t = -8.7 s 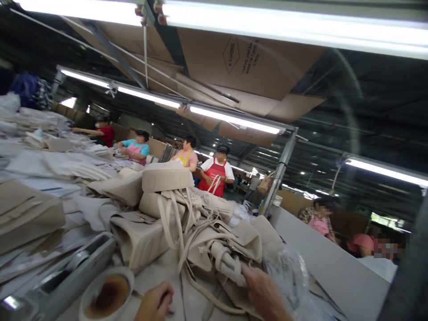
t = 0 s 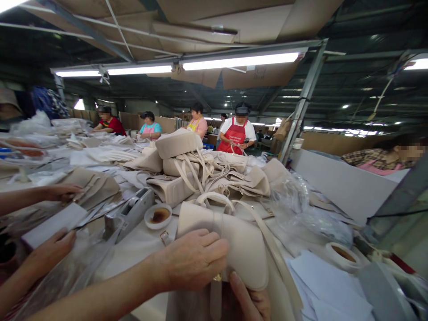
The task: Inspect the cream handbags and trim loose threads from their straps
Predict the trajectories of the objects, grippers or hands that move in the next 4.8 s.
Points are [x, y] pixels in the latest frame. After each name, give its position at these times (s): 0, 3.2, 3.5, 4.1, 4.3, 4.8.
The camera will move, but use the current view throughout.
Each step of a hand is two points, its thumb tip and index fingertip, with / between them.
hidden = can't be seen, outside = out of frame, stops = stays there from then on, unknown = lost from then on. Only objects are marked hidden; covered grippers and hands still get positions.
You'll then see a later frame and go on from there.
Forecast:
cream handbag with buckle flap: [221, 266] [221, 272] [219, 272] [224, 272] [227, 278] [227, 278]
right hand: [229, 275]/[226, 269] [245, 243]/[239, 246] [240, 239]/[228, 235] [243, 244]/[229, 237] [244, 248]/[231, 240] [245, 252]/[230, 240]

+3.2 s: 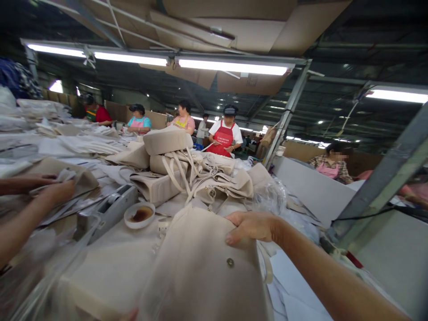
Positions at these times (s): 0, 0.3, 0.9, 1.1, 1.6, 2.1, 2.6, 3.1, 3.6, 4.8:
cream handbag with buckle flap: [204, 272] [202, 272] [207, 272] [210, 278] [209, 278] [210, 285] [207, 282] [208, 284] [207, 283] [205, 281]
right hand: [229, 243]/[223, 246] [225, 239]/[213, 235] [227, 244]/[214, 237] [228, 248]/[216, 240] [229, 251]/[215, 240] [229, 253]/[215, 242] [226, 252]/[211, 241] [226, 254]/[216, 243] [225, 253]/[213, 242] [223, 255]/[209, 241]

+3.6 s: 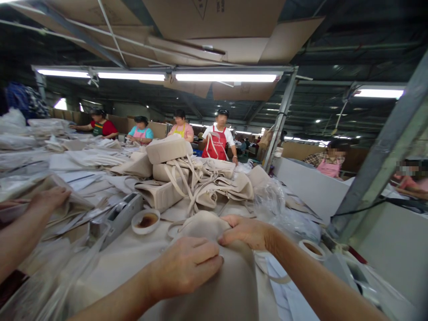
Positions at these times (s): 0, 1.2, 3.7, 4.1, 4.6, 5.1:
cream handbag with buckle flap: [209, 275] [206, 273] [198, 257] [195, 264] [208, 246] [219, 252]
left hand: [218, 264]/[221, 266] [214, 270]/[218, 265] [221, 228]/[216, 228] [219, 227]/[215, 227] [205, 230]/[213, 227] [198, 246]/[210, 243]
right hand: [223, 247]/[213, 239] [221, 249]/[209, 239] [220, 265]/[214, 256] [221, 248]/[217, 257] unknown

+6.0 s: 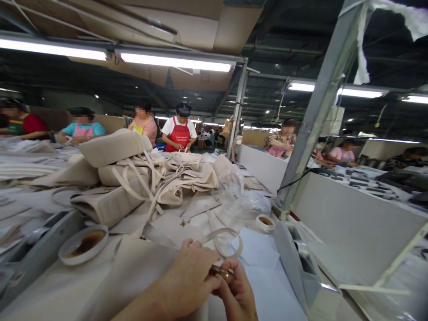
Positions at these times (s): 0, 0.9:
cream handbag with buckle flap: [150, 281] [142, 287]
left hand: [215, 278]/[216, 282] [204, 285]/[205, 304]
right hand: [218, 273]/[221, 274] [220, 284]/[215, 285]

